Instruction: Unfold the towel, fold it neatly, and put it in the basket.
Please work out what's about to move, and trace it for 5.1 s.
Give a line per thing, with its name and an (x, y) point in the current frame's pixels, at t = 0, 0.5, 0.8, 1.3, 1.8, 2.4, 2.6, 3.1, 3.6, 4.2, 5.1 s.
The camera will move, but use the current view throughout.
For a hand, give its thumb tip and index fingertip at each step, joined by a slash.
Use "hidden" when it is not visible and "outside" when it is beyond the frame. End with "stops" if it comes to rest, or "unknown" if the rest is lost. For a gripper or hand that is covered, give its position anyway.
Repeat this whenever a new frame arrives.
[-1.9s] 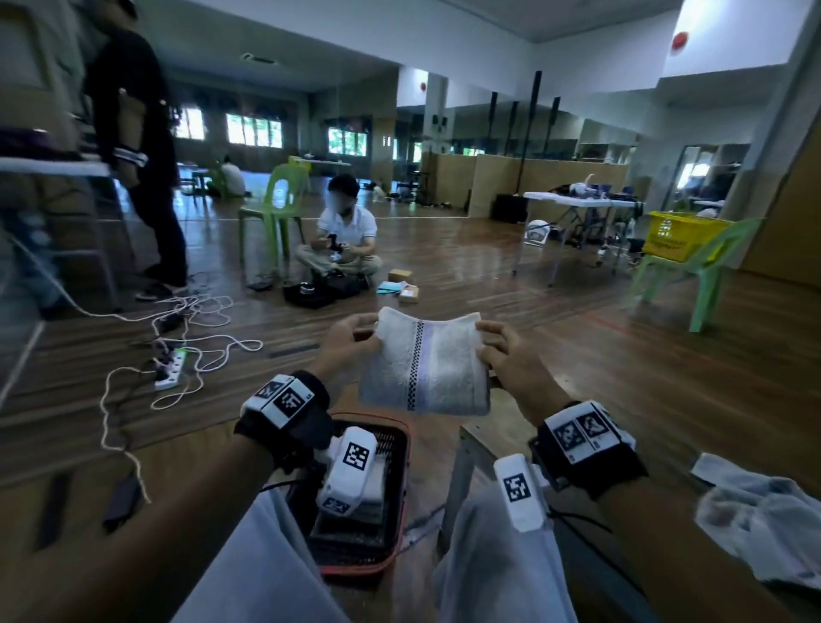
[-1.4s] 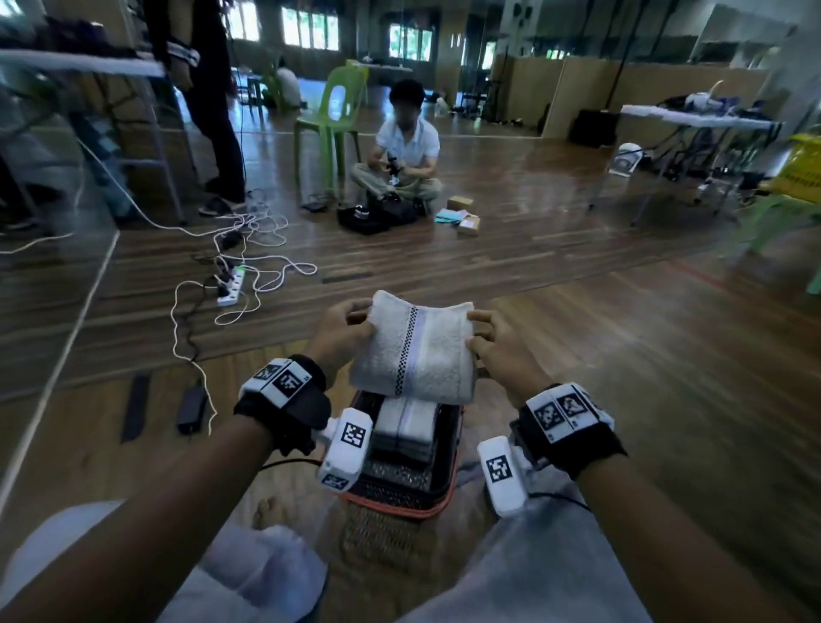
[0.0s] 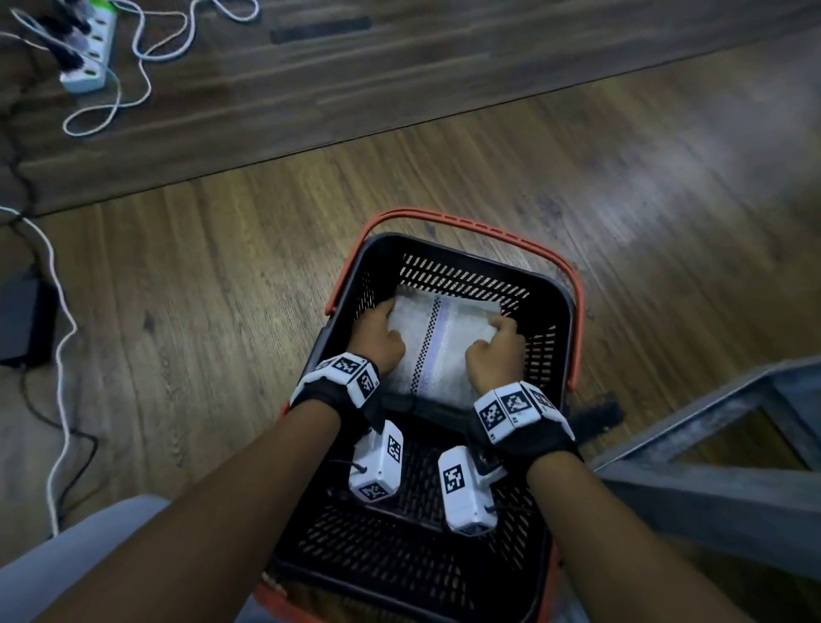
white towel with checkered stripe: (439, 347) (442, 341) (436, 348) (460, 333) stops
left hand: (394, 330)/(393, 296) (422, 325)/(421, 287) (422, 334)/(416, 296) (413, 347)/(392, 352) unknown
right hand: (486, 342)/(492, 318) (461, 342)/(481, 310) (450, 346)/(476, 314) (482, 352)/(488, 373) unknown

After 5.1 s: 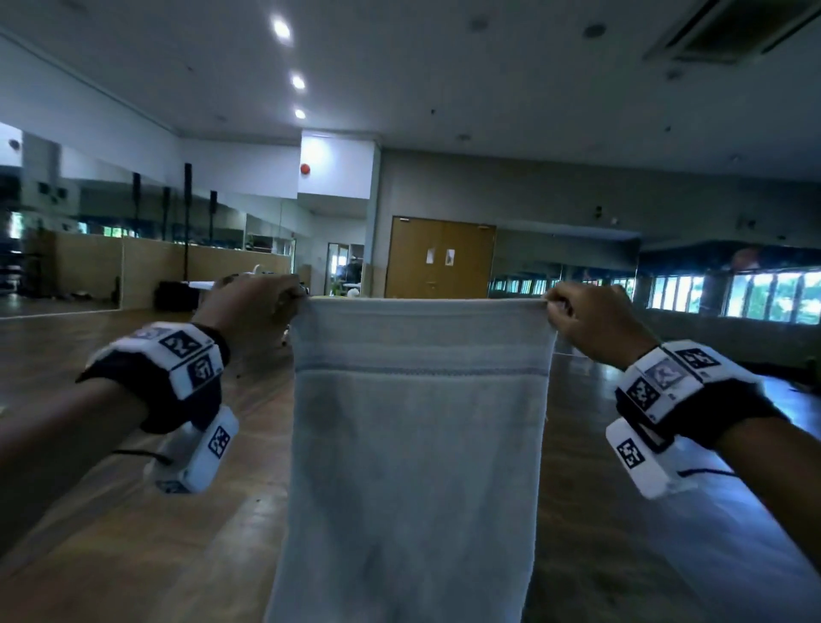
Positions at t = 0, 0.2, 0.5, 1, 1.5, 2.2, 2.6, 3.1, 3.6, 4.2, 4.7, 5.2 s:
white towel with checkered stripe: (413, 475) (409, 431) (414, 434) (407, 499) outside (397, 618) outside outside outside (414, 568) outside outside
left hand: (293, 301)/(301, 303) (298, 221)/(300, 223) (311, 252)/(312, 256) (331, 348)/(336, 350) outside outside outside outside outside (315, 541)/(319, 533) (315, 492)/(325, 490) outside
right hand: (544, 297)/(541, 303) (561, 240)/(553, 240) (536, 265)/(527, 269) (505, 354)/(498, 355) outside outside outside outside outside (523, 559)/(515, 552) (516, 502)/(507, 498) outside/(495, 621)

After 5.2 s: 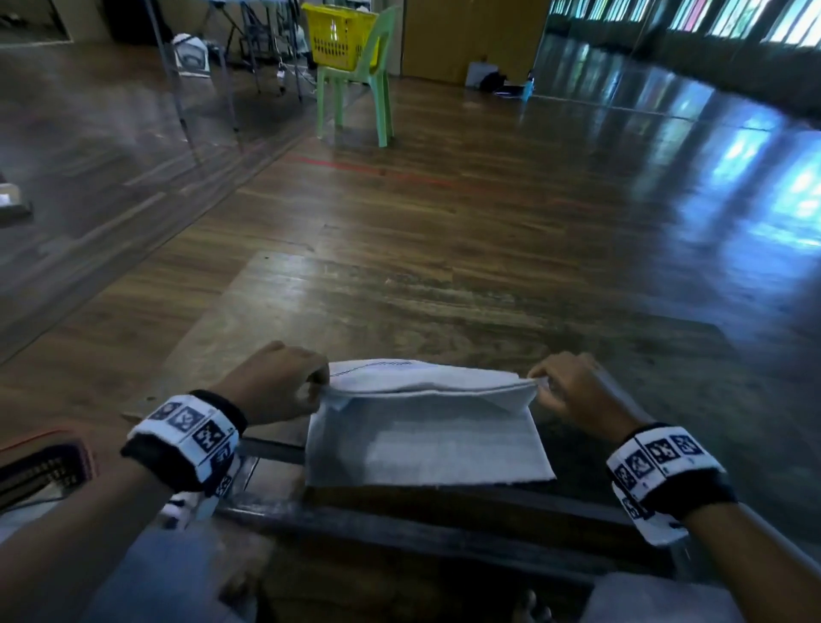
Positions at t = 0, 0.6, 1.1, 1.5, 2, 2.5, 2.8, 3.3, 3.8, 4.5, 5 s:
white towel with checkered stripe: (430, 421) (426, 401) (426, 406) (427, 411) (426, 414) (425, 413) (427, 419) (431, 420) (425, 441) (401, 414) (388, 403)
left hand: (318, 392)/(321, 386) (325, 393)/(324, 394) (315, 437)/(316, 432) (316, 434)/(314, 430) (309, 457)/(315, 447) (310, 464)/(318, 446) (312, 458)/(318, 452) (308, 397)/(316, 382) (328, 373)/(327, 377) (389, 421)/(370, 387) (462, 525)/(466, 485)
right hand: (541, 392)/(535, 383) (534, 401)/(527, 397) (541, 462)/(531, 449) (543, 454)/(536, 442) (543, 481)/(531, 464) (544, 478)/(532, 461) (538, 515)/(531, 474) (560, 434)/(554, 421) (526, 396)/(520, 398) (466, 448)/(461, 417) (499, 405)/(497, 396)

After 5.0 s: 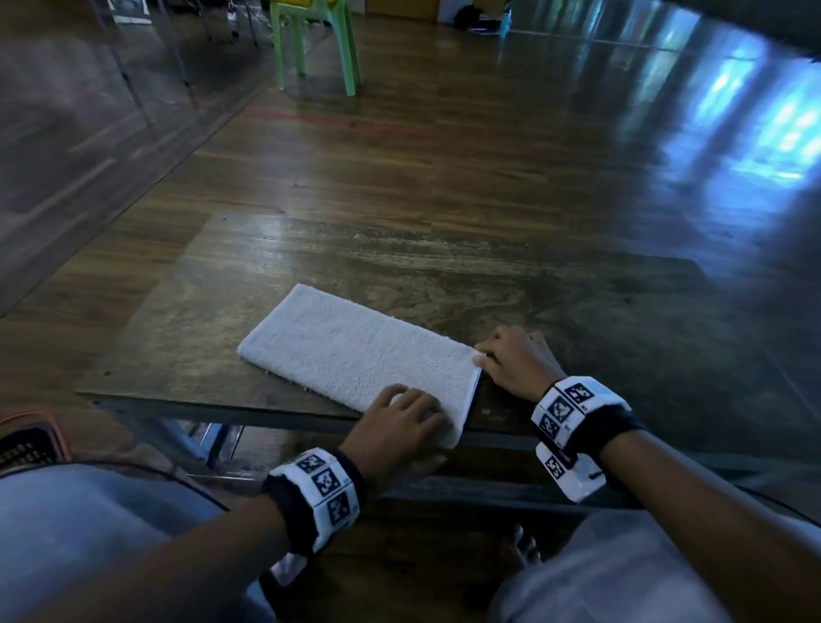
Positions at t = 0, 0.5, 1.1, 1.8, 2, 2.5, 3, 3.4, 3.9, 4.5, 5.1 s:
white towel with checkered stripe: (362, 358) (389, 359) (434, 372) (412, 374) (413, 376) (417, 396) (417, 395) (416, 390) stops
left hand: (441, 470)/(444, 433) (467, 451)/(461, 432) (383, 353)/(377, 345) (349, 348)/(346, 346) (347, 349)/(351, 346) (368, 354)/(371, 353) (367, 340)/(367, 344) (361, 340)/(361, 343) (403, 377)/(390, 342) (377, 361)/(355, 333) (365, 375)/(362, 354)
right hand: (475, 352)/(474, 343) (499, 345)/(500, 334) (472, 303)/(465, 294) (422, 307)/(412, 305) (425, 312)/(411, 312) (445, 343)/(440, 333) (448, 346)/(450, 342) (445, 335)/(444, 333) (429, 367)/(434, 340) (449, 361)/(452, 329) (443, 361)/(454, 373)

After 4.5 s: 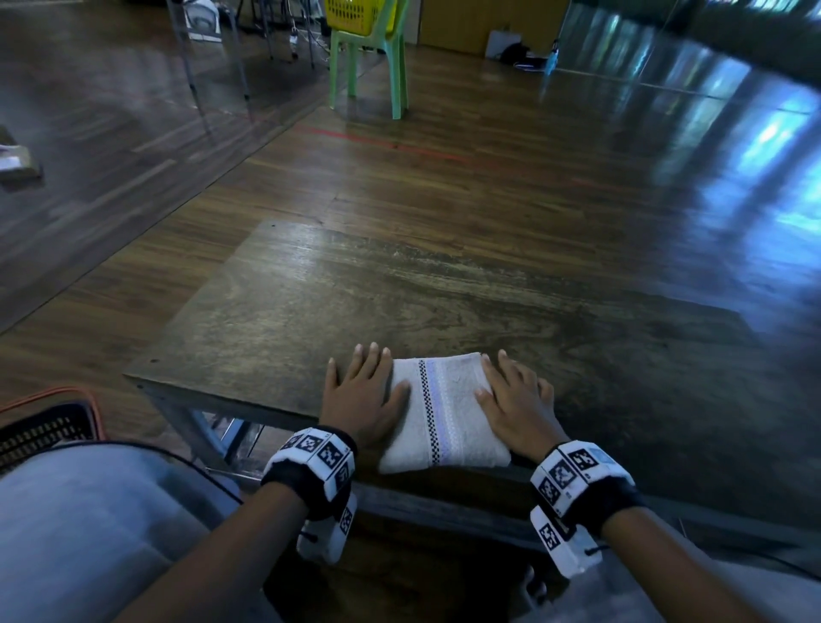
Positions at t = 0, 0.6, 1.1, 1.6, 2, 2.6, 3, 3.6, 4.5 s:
white towel with checkered stripe: (443, 411) (440, 411) (436, 398) (357, 307) (27, 303) outside outside (16, 494) (12, 491)
left hand: (408, 379)/(388, 348) (396, 391)/(393, 370) (379, 381)/(376, 347) (245, 266)/(255, 208) outside outside outside outside outside
right hand: (479, 387)/(483, 355) (473, 387)/(482, 400) (488, 374)/(488, 347) (467, 256)/(447, 227) (167, 216)/(135, 184) outside outside (56, 458)/(51, 448) (31, 472)/(29, 448)

